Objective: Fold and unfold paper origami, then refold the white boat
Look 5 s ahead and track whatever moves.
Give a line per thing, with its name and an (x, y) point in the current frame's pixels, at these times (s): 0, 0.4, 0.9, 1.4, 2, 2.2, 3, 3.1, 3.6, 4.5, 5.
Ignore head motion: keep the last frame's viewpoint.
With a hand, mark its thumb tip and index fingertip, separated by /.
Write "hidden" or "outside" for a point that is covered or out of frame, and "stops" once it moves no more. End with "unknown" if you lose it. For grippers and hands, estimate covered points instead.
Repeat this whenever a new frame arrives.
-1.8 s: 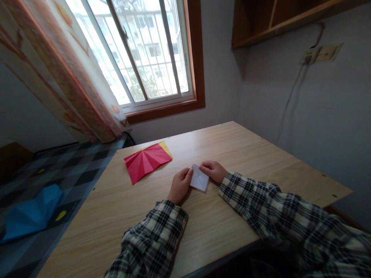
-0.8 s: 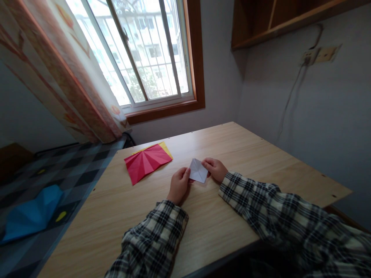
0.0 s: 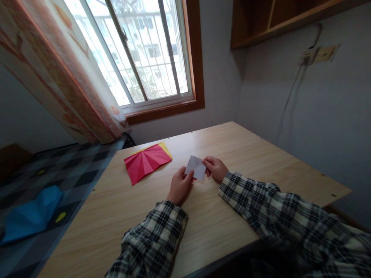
white origami paper boat: (196, 168) (193, 166) (193, 166) (192, 164) (192, 164) (191, 168) (189, 173) (190, 173) (192, 173) (195, 176) (195, 176)
left hand: (195, 171)/(194, 173) (192, 169)/(191, 171) (196, 171)/(192, 170) (195, 170)/(191, 169) (194, 169)/(191, 170) (191, 168)/(190, 168) (189, 167)/(190, 167) (189, 167)/(191, 168) (192, 168)/(192, 170) (195, 169)/(196, 172) (196, 171)/(196, 172)
right hand: (201, 161)/(202, 167) (198, 166)/(200, 171) (198, 167)/(201, 173) (197, 171)/(200, 175) (196, 174)/(197, 175) (196, 178)/(198, 178) (197, 171)/(197, 174) (197, 172)/(196, 170) (198, 176)/(195, 173) (197, 169)/(198, 172) (197, 169)/(199, 169)

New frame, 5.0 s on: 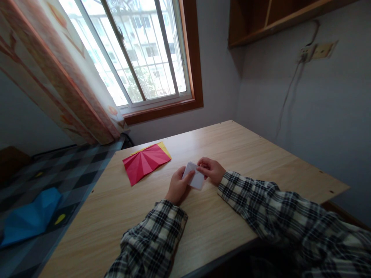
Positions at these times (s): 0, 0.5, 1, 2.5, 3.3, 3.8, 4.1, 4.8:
white origami paper boat: (194, 176) (195, 176) (196, 177) (197, 174) (195, 172) (194, 171) (194, 169) (195, 166)
left hand: (195, 171)/(195, 172) (195, 171)/(195, 172) (192, 168)/(193, 175) (195, 171)/(194, 177) (195, 172)/(194, 173) (193, 169)/(193, 172) (192, 169)/(192, 170) (193, 175)/(184, 157)
right hand: (196, 168)/(198, 169) (197, 168)/(198, 167) (197, 168)/(197, 166) (199, 164)/(200, 167) (196, 169)/(200, 173) (199, 163)/(202, 172) (200, 161)/(204, 172) (203, 158)/(206, 168)

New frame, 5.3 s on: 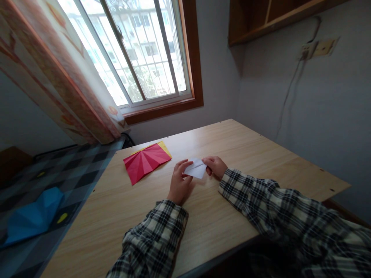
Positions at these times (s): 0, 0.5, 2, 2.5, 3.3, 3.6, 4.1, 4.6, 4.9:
left hand: (191, 175)/(193, 163) (190, 171)/(192, 164) (192, 168)/(195, 169) (187, 166)/(191, 168) (184, 165)/(188, 170) (185, 166)/(189, 170) (192, 166)/(191, 171) stops
right hand: (202, 159)/(207, 171) (200, 159)/(205, 170) (197, 167)/(198, 170) (197, 168)/(193, 166) (202, 170)/(193, 168) (202, 171)/(193, 169) (202, 170)/(193, 169) (203, 171)/(193, 171) (197, 170)/(196, 167)

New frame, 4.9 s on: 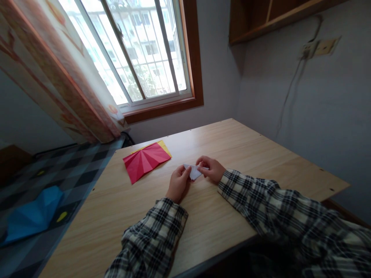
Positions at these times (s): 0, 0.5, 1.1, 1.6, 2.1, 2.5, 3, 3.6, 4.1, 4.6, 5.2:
white origami paper boat: (194, 172) (193, 171) (191, 170) (191, 167) (190, 165) (188, 163) (189, 164) (193, 169) stops
left hand: (193, 166)/(194, 170) (186, 163)/(188, 170) (183, 162)/(185, 169) (191, 165)/(192, 165) (191, 165)/(190, 164) (185, 163)/(187, 165) (186, 163)/(188, 166) (190, 165)/(193, 168) stops
right hand: (197, 169)/(196, 167) (197, 165)/(196, 167) (197, 164)/(203, 172) (199, 161)/(205, 170) (200, 160)/(205, 169) (199, 164)/(204, 173) (198, 165)/(201, 173) (196, 169)/(199, 176) (196, 167)/(199, 174) stops

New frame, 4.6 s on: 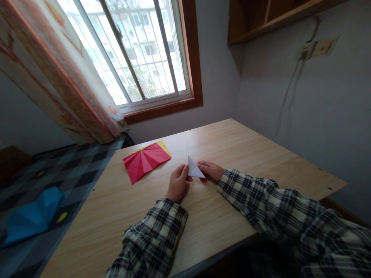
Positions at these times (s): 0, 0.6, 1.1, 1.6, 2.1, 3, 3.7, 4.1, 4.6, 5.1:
left hand: (190, 165)/(193, 172) (190, 165)/(193, 170) (191, 165)/(194, 170) (192, 166)/(194, 170) (191, 165)/(192, 173) (193, 168)/(194, 167) (192, 167)/(191, 163) (197, 171)/(193, 161) (194, 169)/(188, 159) (192, 166)/(192, 169)
right hand: (196, 165)/(196, 173) (195, 165)/(196, 172) (195, 167)/(196, 171) (195, 169)/(196, 169) (196, 166)/(194, 166) (200, 168)/(193, 168) (196, 169)/(192, 164) (196, 168)/(193, 162) (195, 168)/(198, 172) (194, 169)/(201, 172)

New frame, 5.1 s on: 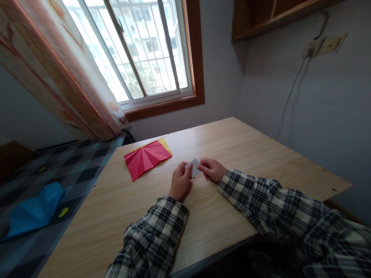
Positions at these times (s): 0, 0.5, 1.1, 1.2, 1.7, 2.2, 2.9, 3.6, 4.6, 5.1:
white origami paper boat: (193, 168) (192, 167) (193, 161) (194, 161) (199, 167) (204, 172) (203, 179) (203, 181) (197, 167) (193, 163)
left hand: (194, 164)/(193, 167) (192, 163)/(192, 167) (195, 165)/(196, 168) (193, 163)/(194, 169) (195, 165)/(196, 174) (200, 170)/(199, 180) (200, 170)/(198, 179) (199, 170)/(197, 178) (187, 162)/(188, 170) (178, 159)/(180, 163)
right hand: (196, 167)/(202, 171) (196, 167)/(202, 173) (197, 165)/(202, 169) (196, 167)/(200, 171) (197, 164)/(200, 170) (200, 161)/(204, 167) (196, 168)/(202, 173) (196, 169)/(202, 175) (203, 155)/(206, 160) (206, 153)/(208, 157)

